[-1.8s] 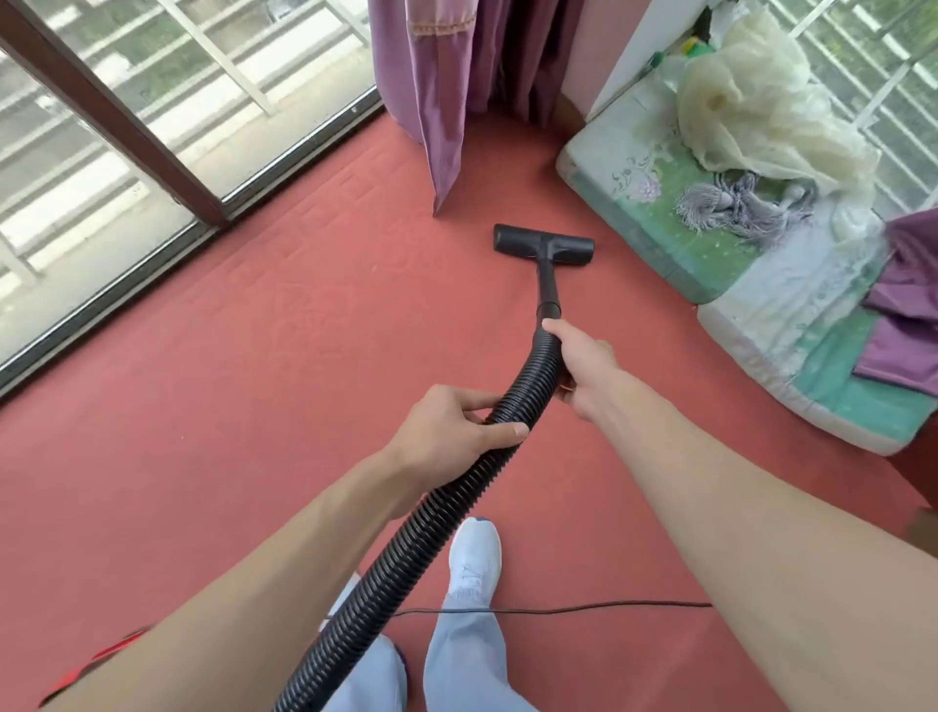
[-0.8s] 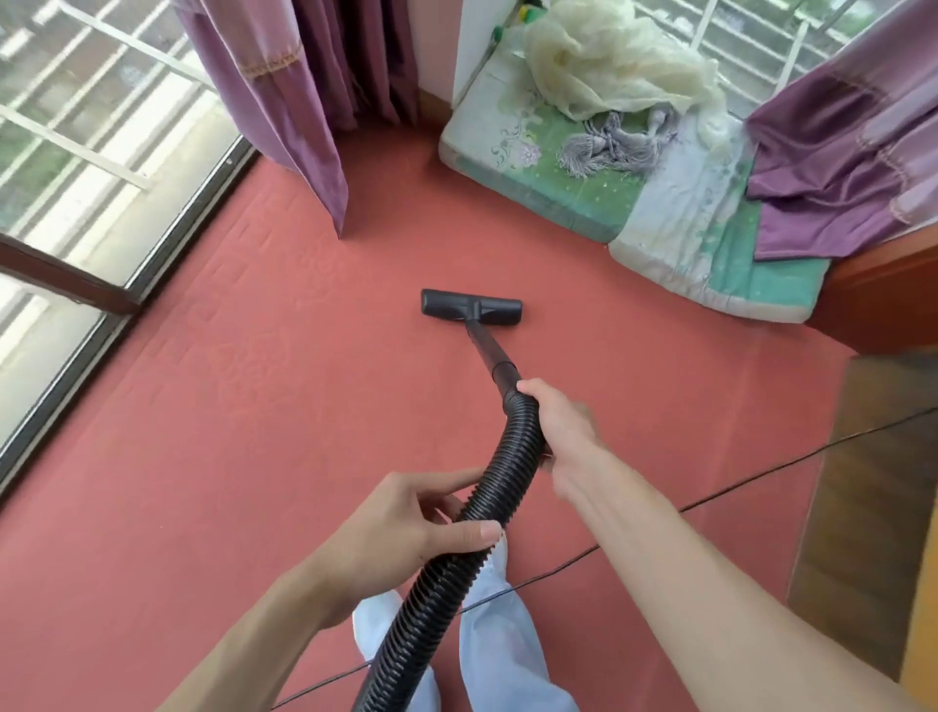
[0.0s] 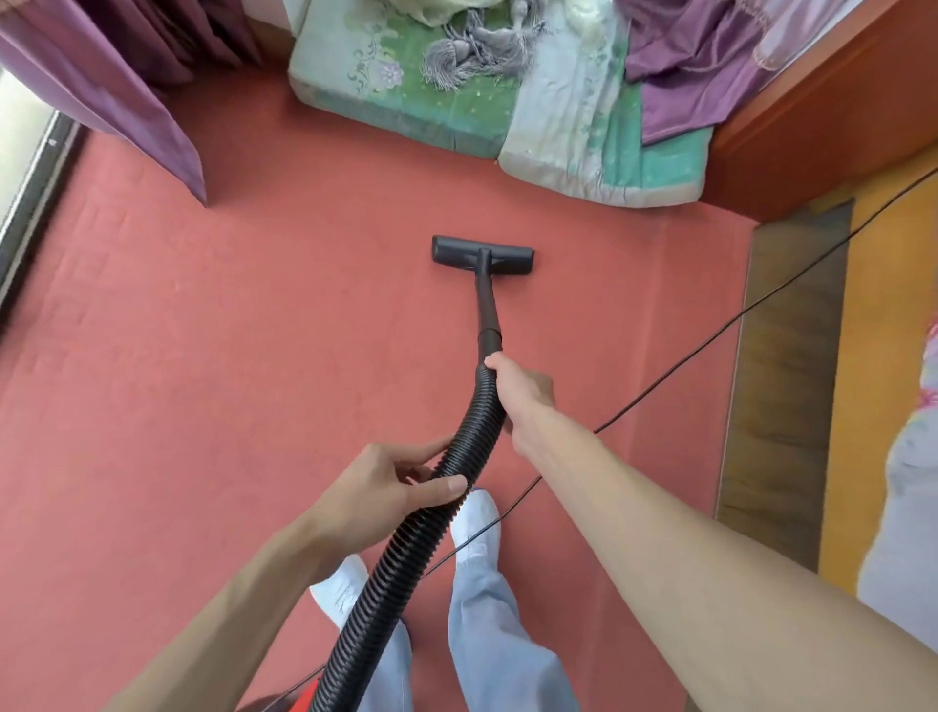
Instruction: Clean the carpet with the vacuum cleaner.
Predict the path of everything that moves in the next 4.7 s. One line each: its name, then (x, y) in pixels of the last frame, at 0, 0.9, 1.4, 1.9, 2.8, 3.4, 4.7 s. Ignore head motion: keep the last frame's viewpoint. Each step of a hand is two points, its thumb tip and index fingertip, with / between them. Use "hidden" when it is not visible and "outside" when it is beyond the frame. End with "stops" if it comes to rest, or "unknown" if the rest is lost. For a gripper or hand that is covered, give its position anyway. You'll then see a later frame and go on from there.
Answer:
black vacuum hose with wand and floor nozzle: (488, 385) (549, 386) (585, 484) (642, 451) (646, 491) (603, 446) (494, 411)
left hand: (471, 482)/(479, 438) (531, 497)/(534, 440) (562, 622)/(572, 554) (655, 551)/(647, 509) (679, 668)/(668, 653) (646, 618)/(632, 596) (601, 555)/(562, 519)
right hand: (483, 359)/(487, 376) (542, 352)/(542, 367) (589, 457)/(583, 467) (640, 427)/(629, 431) (630, 460)/(631, 486) (577, 419)/(583, 423) (487, 450)/(501, 442)

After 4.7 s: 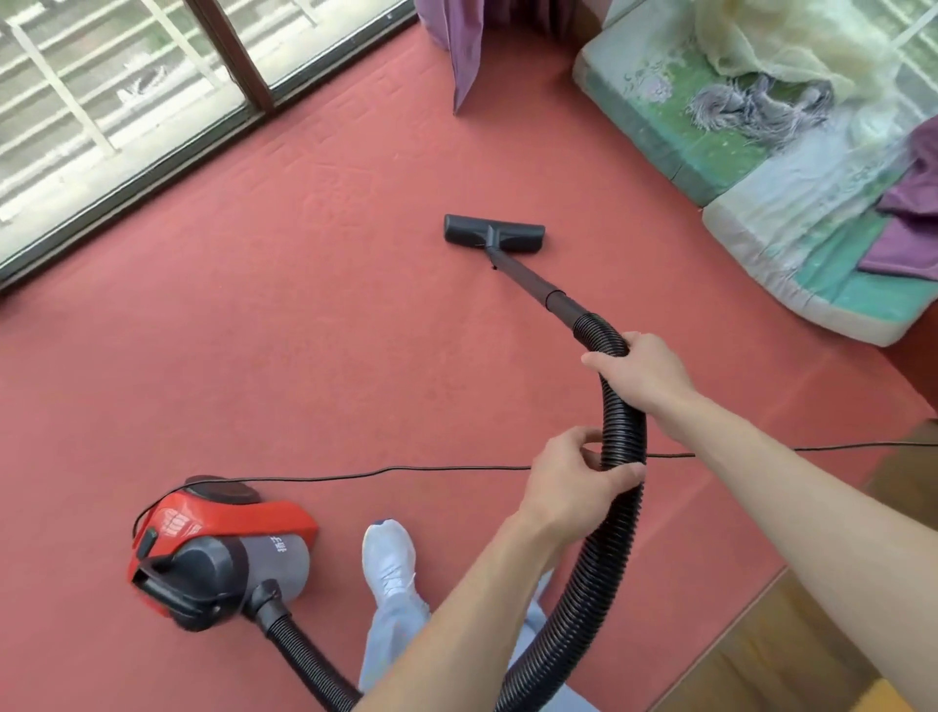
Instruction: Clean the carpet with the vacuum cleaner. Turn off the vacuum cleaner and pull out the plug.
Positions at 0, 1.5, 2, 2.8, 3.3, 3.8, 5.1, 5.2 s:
black vacuum hose with wand and floor nozzle: (604, 341) (598, 455) (594, 463) stops
left hand: (642, 474)/(616, 442) (611, 556)/(594, 527) (564, 634)/(565, 629) outside outside outside (147, 551)/(168, 515) (136, 555)/(163, 520)
right hand: (584, 357)/(596, 364) (609, 503)/(613, 489) (658, 581)/(652, 574) outside outside (14, 679)/(43, 656) (161, 558)/(180, 546) (163, 559)/(179, 547)

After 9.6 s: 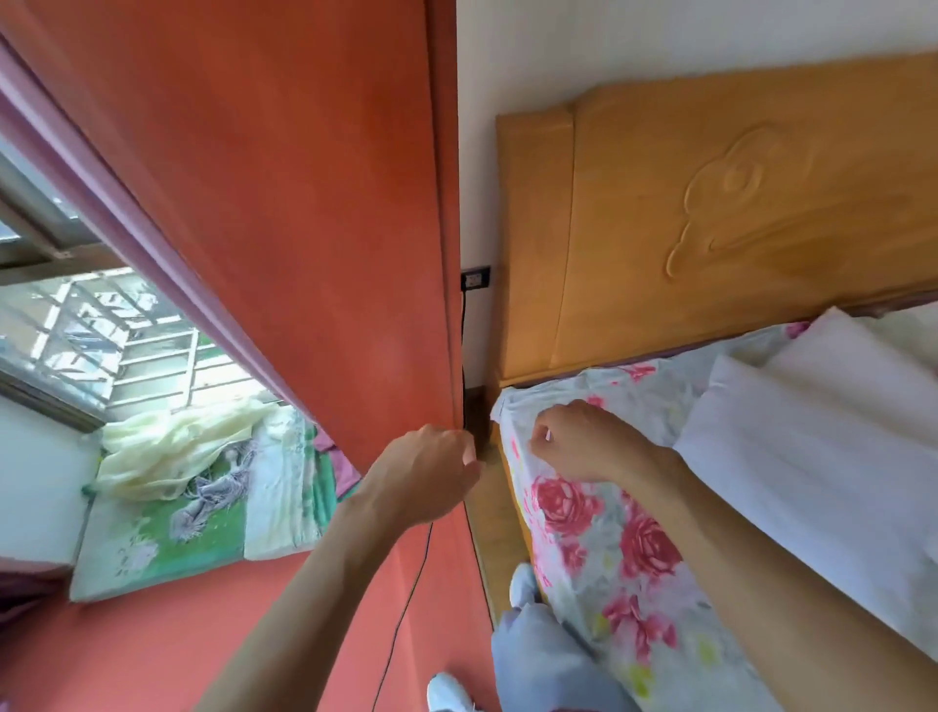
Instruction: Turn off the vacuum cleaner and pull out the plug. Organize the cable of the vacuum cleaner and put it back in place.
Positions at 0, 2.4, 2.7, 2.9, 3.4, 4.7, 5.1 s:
black power cord with plug: (415, 584) (471, 344) (466, 347) (470, 356) (491, 436) outside outside
left hand: (477, 456)/(465, 466) (474, 347)/(485, 341) (475, 376)/(485, 379) (486, 393)/(493, 400) (496, 443)/(492, 462) outside outside

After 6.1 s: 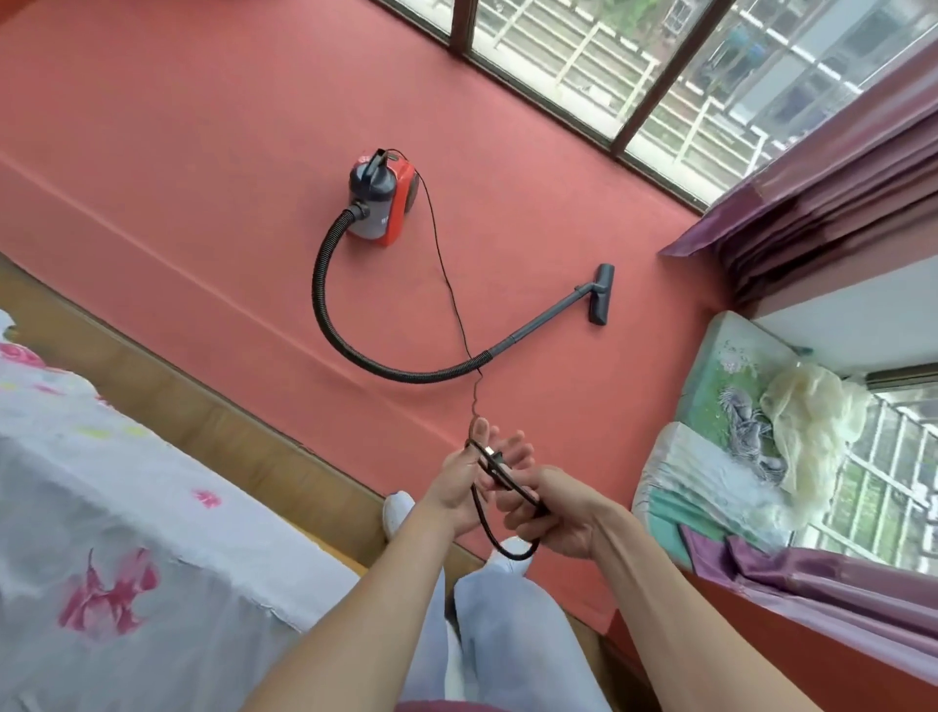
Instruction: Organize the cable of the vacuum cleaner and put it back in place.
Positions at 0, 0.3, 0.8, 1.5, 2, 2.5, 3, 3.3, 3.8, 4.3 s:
black power cord with plug: (501, 499) (486, 471) (536, 368) (464, 369) (427, 399) (454, 358) (475, 360) (456, 360) (424, 342) (433, 331)
left hand: (484, 423)/(501, 435) (467, 399)/(474, 409) (497, 317)/(523, 325) (464, 383)/(468, 375) (399, 413)/(401, 411) (436, 316)/(447, 338) (442, 320)/(450, 323) (430, 335)/(439, 339) (413, 344)/(408, 360) (400, 308)/(416, 316)
right hand: (496, 475)/(489, 482) (505, 432)/(506, 445) (582, 368)/(579, 377) (483, 343)/(480, 350) (468, 369)/(470, 363) (475, 330)/(466, 323) (500, 357)/(498, 348) (487, 351)/(478, 352) (443, 318)/(442, 316) (444, 297)/(432, 302)

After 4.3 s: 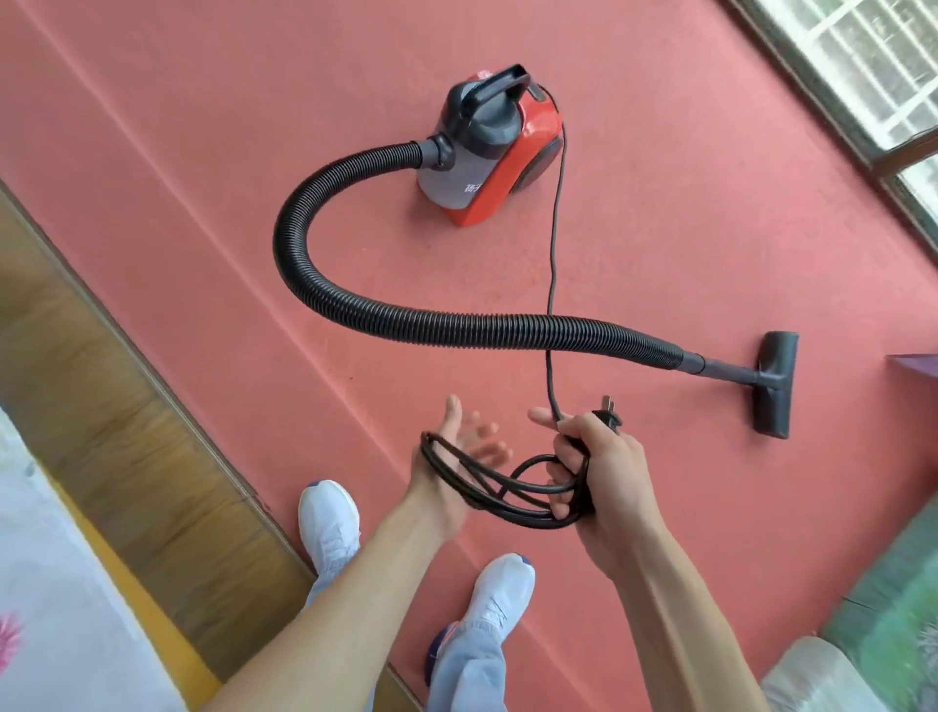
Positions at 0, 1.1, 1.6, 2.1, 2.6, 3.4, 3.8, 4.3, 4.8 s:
red and grey canister vacuum body: (491, 147) (491, 165) (479, 181) (474, 208) (478, 228) stops
black power cord with plug: (509, 484) (512, 431) (364, 393) (383, 456) (465, 444) (390, 280) (404, 205) (434, 160) (430, 187)
left hand: (458, 393)/(484, 418) (465, 414)/(481, 429) (286, 449)/(308, 485) (331, 339)/(348, 368) (453, 360)/(456, 363) (354, 253)/(339, 261) (356, 155)/(362, 160) (450, 114)/(441, 105) (467, 158)/(460, 141)
right hand: (562, 432)/(529, 424) (561, 382)/(537, 385) (454, 290)/(457, 298) (427, 432)/(402, 420) (488, 442)/(477, 450) (464, 296)/(461, 297) (436, 235)/(409, 236) (436, 230)/(427, 233) (500, 291)/(496, 292)

